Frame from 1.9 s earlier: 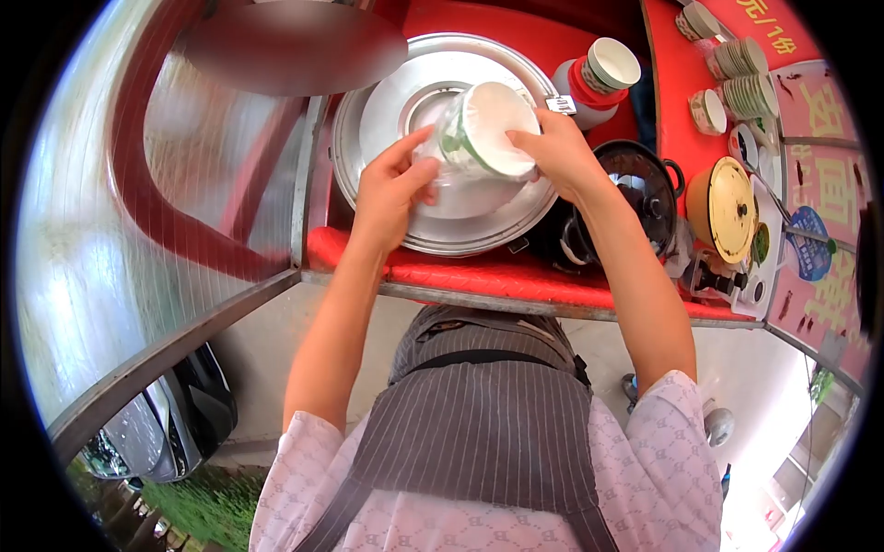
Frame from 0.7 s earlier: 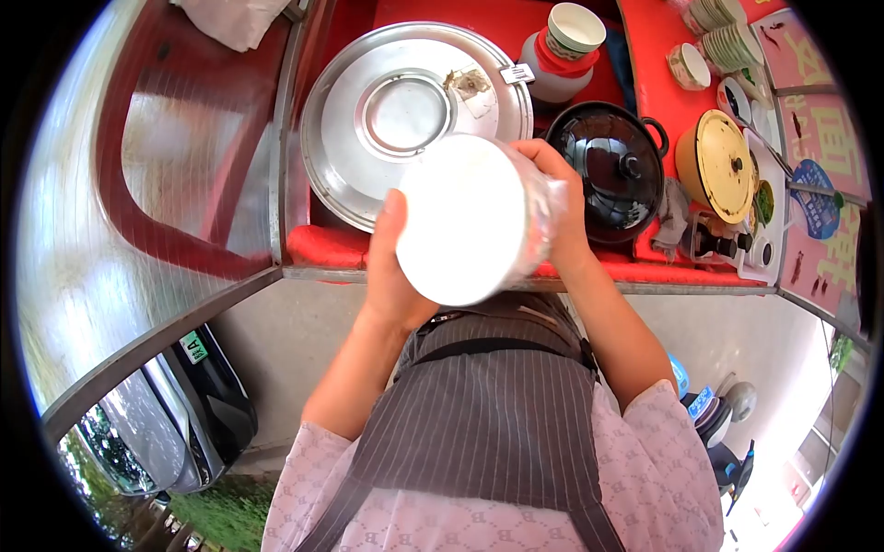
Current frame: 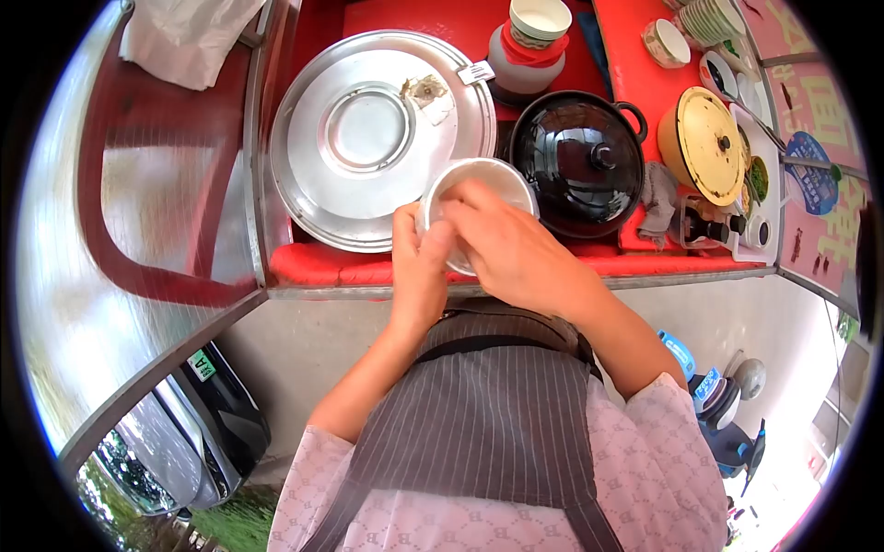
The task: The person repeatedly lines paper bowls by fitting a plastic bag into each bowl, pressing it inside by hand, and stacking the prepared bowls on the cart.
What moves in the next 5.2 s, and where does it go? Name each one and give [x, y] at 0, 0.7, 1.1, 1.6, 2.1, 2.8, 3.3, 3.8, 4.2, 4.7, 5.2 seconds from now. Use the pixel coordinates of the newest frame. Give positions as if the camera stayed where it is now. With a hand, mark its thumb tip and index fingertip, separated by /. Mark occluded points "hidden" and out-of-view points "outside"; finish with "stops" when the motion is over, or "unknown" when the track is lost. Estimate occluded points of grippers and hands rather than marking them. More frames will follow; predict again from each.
green and white paper bowl: [478, 207] [676, 29] [667, 43] stops
clear plastic bag: [478, 204] [675, 29] [668, 42] stops
green and white paper bowl: [540, 17] [540, 17] [540, 17] [540, 17] [537, 20] [506, 10] [361, 134] stops
clear plastic bag: hidden hidden hidden hidden [180, 32] [415, 194] [371, 251] [404, 273] [396, 282] [406, 276] [328, 170]
left hand: [440, 224]/[436, 203] [544, 139]/[478, 92] [396, 131]/[395, 114] [204, 31]/[201, 21] [182, 54]/[178, 52] [404, 221]/[407, 229] [300, 255]/[337, 223] [343, 254]/[357, 242] [365, 259]/[373, 254] [363, 306]/[393, 288] [291, 194]/[300, 144]
right hand: [467, 244]/[447, 216] [698, 43]/[705, 17] [688, 48]/[684, 20] [674, 18]/[679, 1] [557, 22]/[574, 33] [539, 8]/[547, 24] [436, 256]/[423, 245] [443, 247]/[459, 261] [413, 260]/[442, 272] [467, 227]/[465, 220] [344, 127]/[334, 110]

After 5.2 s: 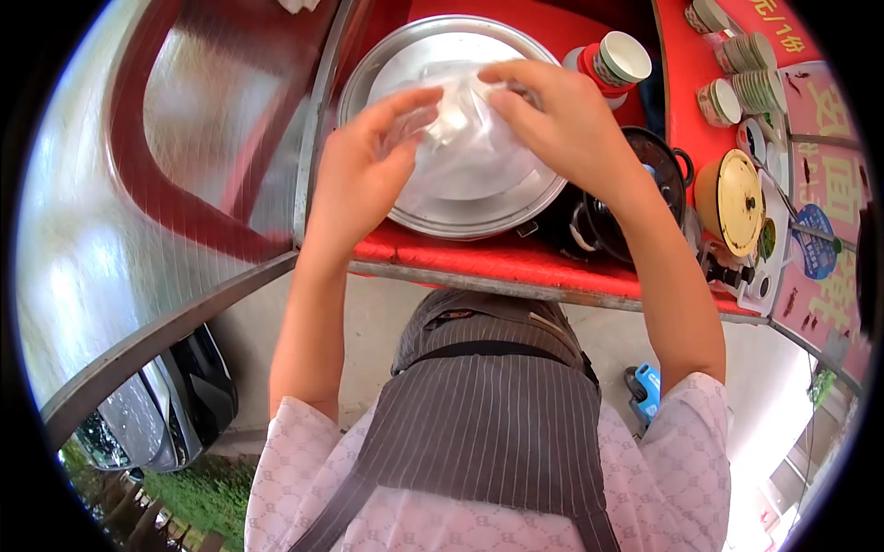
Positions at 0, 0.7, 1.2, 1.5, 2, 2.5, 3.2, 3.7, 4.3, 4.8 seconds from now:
green and white paper bowl: [453, 113] [476, 110] [527, 166] [580, 216] [586, 296] [607, 264] [623, 206] [749, 92] [722, 100] [731, 102]
clear plastic bag: [463, 135] [475, 112] [536, 174] [573, 212] [591, 302] [611, 267] [623, 206] [751, 94] [724, 99] [735, 101]
left hand: [404, 147]/[433, 98] [441, 135]/[440, 98] [462, 164]/[479, 150] [564, 240]/[529, 194] [602, 252]/[617, 257] [599, 260]/[586, 235] [618, 210]/[593, 177] [638, 223]/[616, 170] [486, 17]/[485, 9] outside
right hand: [503, 98]/[490, 77] [495, 115]/[497, 89] [554, 176]/[540, 153] [607, 244]/[627, 218] [636, 305]/[649, 293] [593, 298]/[600, 283] [649, 235]/[672, 204] [756, 112]/[763, 96] [740, 115]/[737, 89] [674, 56]/[686, 71]

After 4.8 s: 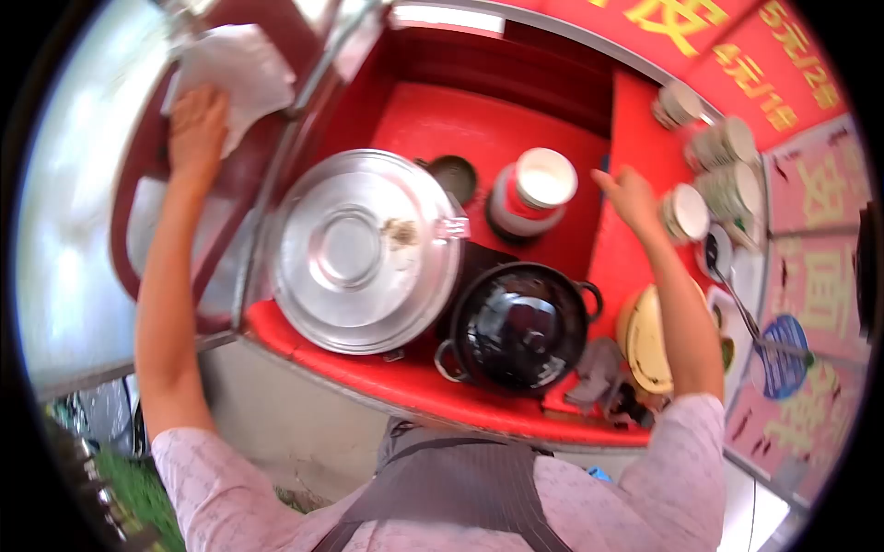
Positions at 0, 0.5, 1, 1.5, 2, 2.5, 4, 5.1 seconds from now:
green and white paper bowl: [546, 178] [544, 176] [528, 158] [360, 238] [360, 238] [360, 238] [375, 275] [370, 300]
clear plastic bag: [228, 86] [294, 187] [400, 372] [327, 350] [299, 352] [290, 353] [341, 280] [354, 320]
left hand: [220, 121]/[221, 98] [317, 262]/[314, 261] [356, 395]/[370, 405] [264, 344]/[293, 331] [263, 344]/[274, 336] [285, 366]/[277, 340] [299, 287]/[314, 252] [290, 327]/[304, 315]
right hand: [598, 173]/[618, 187] [566, 181]/[579, 187] [552, 183]/[556, 190] [362, 357]/[361, 362] [313, 368]/[330, 380] [258, 391]/[283, 389] [352, 287]/[350, 253] [348, 326]/[359, 299]

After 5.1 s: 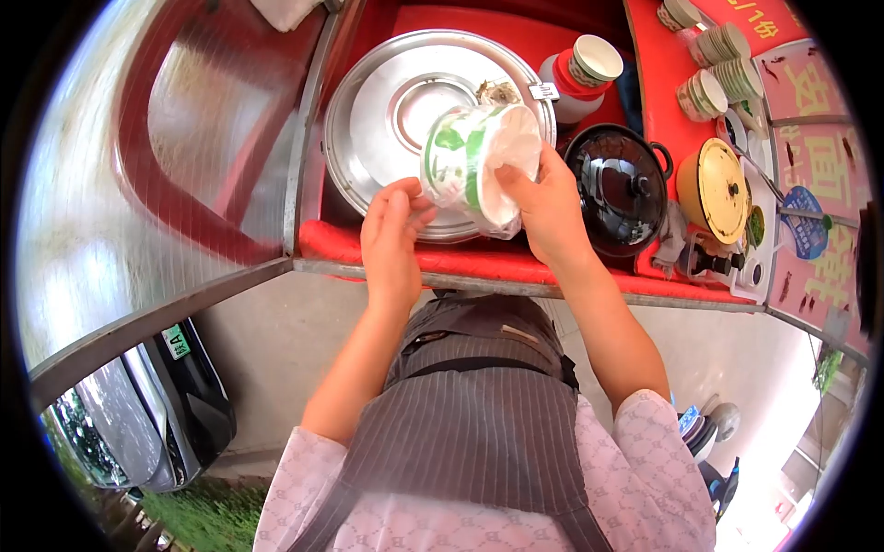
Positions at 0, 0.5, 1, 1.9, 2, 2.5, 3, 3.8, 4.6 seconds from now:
green and white paper bowl: [479, 163] [428, 196] [466, 228] [610, 182] [656, 139] [712, 93] stops
clear plastic bag: [490, 168] [442, 203] [472, 227] [623, 181] [666, 138] [716, 92] stops
green and white paper bowl: [595, 59] [595, 59] [595, 59] [595, 59] [595, 59] [595, 59] [595, 59] [590, 64] [478, 106]
clear plastic bag: hidden hidden hidden hidden hidden hidden hidden outside [543, 220]
left hand: [403, 195]/[414, 182] [352, 207]/[430, 173] [456, 252]/[435, 210] [656, 214]/[587, 154] [685, 215]/[610, 144] [627, 185]/[597, 154] outside outside [483, 207]/[513, 208]
right hand: [499, 164]/[499, 138] [490, 220]/[490, 168] [557, 235]/[553, 208] [659, 189]/[661, 154] [696, 151]/[703, 118] [733, 106]/[733, 85] [723, 100]/[725, 85] [612, 69]/[617, 75] [539, 125]/[532, 158]

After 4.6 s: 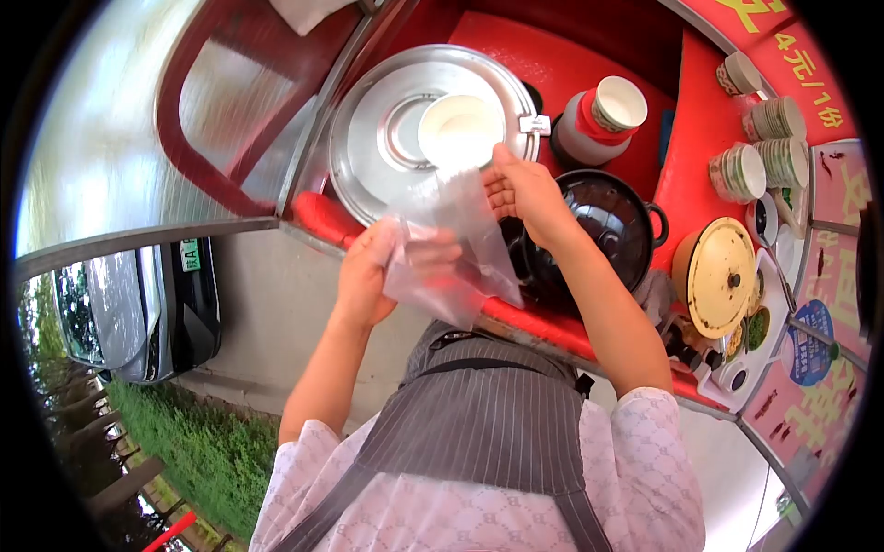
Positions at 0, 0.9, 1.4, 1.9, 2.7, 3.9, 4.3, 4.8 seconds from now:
green and white paper bowl: [461, 132] [461, 132] [461, 132] [461, 132] [457, 137] [485, 204] [463, 196] [438, 193]
clear plastic bag: [449, 248] [416, 244] [405, 247] [408, 167] [450, 128] [484, 203] [463, 202] [459, 213]
left hand: [390, 223]/[425, 230] [376, 224]/[386, 226] [355, 238]/[376, 200] [347, 173]/[378, 134] [423, 143]/[437, 104] [425, 199]/[449, 199] [440, 240]/[422, 185] [378, 216]/[405, 172]
right hand: [493, 158]/[485, 188] [457, 253]/[466, 275] [449, 265]/[471, 277] [462, 165]/[440, 143] [471, 131]/[475, 78] [484, 197]/[485, 170] [476, 203]/[495, 172] [544, 224]/[530, 197]

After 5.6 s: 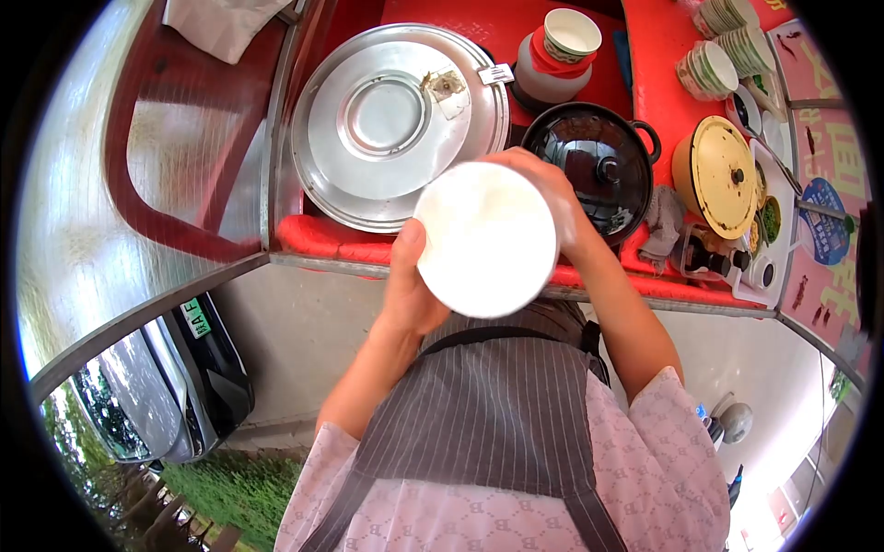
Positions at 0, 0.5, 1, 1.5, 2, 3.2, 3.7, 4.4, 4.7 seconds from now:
green and white paper bowl: [488, 239] [493, 210] [526, 190] [528, 129] [738, 45] [718, 65] stops
clear plastic bag: [493, 235] [492, 208] [524, 190] [523, 134] [737, 51] [723, 63] stops
green and white paper bowl: [570, 34] [570, 34] [570, 34] [570, 34] [570, 34] [570, 34] [570, 37] [422, 108] [381, 115]
clear plastic bag: hidden hidden hidden hidden hidden hidden outside [411, 209] [396, 234]
left hand: [407, 218]/[469, 195] [481, 235]/[459, 214] [521, 225]/[484, 169] [494, 136]/[489, 115] [539, 157]/[516, 120] [233, 33]/[231, 17] [256, 39]/[251, 38] [376, 213]/[404, 200] [334, 217]/[361, 208]
right hand: [496, 193]/[483, 170] [484, 232]/[475, 216] [500, 202]/[493, 204] [570, 145]/[584, 113] [747, 63]/[759, 46] [605, 33]/[626, 52] [595, 45]/[603, 56] [458, 104]/[470, 129] [455, 235]/[451, 228]

